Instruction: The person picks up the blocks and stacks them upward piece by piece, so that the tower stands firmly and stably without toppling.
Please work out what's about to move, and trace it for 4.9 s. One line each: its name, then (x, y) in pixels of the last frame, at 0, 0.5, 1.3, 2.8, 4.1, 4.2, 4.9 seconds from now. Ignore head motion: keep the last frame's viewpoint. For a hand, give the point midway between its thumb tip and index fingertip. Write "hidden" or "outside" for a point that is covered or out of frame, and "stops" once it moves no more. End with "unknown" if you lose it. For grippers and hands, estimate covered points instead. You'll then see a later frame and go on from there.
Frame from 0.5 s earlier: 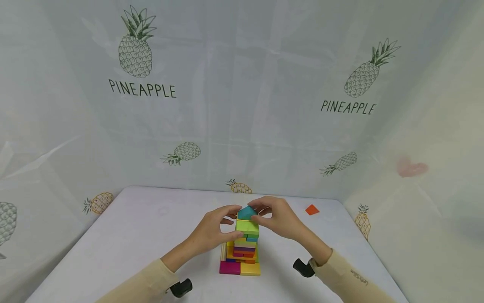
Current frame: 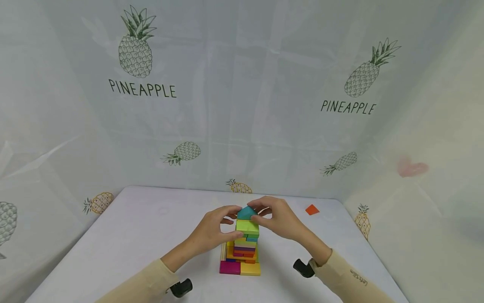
orange triangular block: (312, 210) (312, 210) (312, 210) (306, 221) (255, 222) (253, 222) (250, 222)
right hand: (250, 216) (258, 211) (311, 213) (312, 225) (259, 226) (257, 226) (254, 222)

